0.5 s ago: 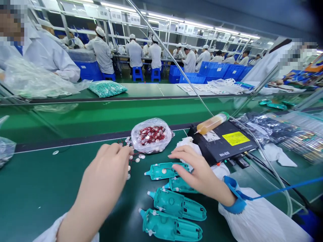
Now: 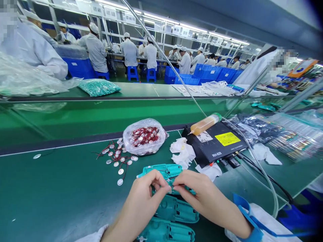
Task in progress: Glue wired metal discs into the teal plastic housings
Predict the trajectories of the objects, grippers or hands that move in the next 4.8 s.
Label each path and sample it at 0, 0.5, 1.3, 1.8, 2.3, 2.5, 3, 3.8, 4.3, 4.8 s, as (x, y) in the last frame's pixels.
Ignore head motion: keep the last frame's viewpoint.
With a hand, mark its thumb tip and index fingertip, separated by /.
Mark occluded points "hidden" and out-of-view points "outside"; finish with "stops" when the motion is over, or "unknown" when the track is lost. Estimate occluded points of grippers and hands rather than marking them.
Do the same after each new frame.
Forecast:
wired metal disc: (170, 183) (179, 188) (178, 190) (178, 188) stops
wired metal disc: (120, 182) (120, 182) (120, 182) (120, 182) (120, 182) (120, 182) hidden hidden (166, 210) (165, 211)
left hand: (167, 185)/(165, 191) (169, 192)/(172, 199) (168, 194)/(173, 203) (167, 194)/(172, 202) (167, 192)/(173, 199) (167, 193)/(173, 199) (129, 177)/(132, 177) (161, 221)/(165, 220) (151, 206)/(157, 209) (150, 206)/(156, 210)
right hand: (176, 186)/(175, 192) (188, 183)/(186, 189) (187, 186)/(185, 192) (185, 186)/(181, 192) (184, 189)/(179, 194) (185, 190)/(178, 194) (195, 181)/(187, 182) (169, 218)/(160, 207) (174, 207)/(169, 217) (173, 206)/(169, 216)

